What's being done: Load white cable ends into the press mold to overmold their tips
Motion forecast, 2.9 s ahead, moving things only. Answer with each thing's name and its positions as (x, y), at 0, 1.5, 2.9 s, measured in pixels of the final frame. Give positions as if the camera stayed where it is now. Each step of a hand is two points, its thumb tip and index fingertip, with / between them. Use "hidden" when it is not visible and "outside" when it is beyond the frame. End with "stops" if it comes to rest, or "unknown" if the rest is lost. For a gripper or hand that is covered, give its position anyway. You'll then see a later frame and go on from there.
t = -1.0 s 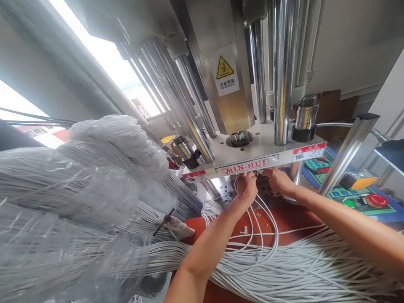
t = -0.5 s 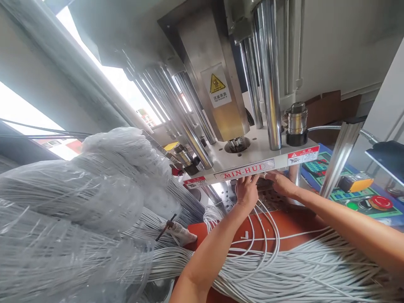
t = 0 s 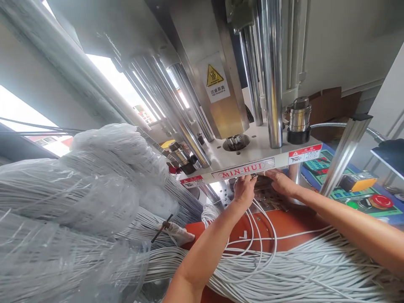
left hand: (251, 185)/(257, 179) (231, 192)/(237, 185) (239, 192)/(248, 179)
right hand: (275, 183)/(258, 174) (274, 179)/(261, 173) (267, 179)/(249, 172)

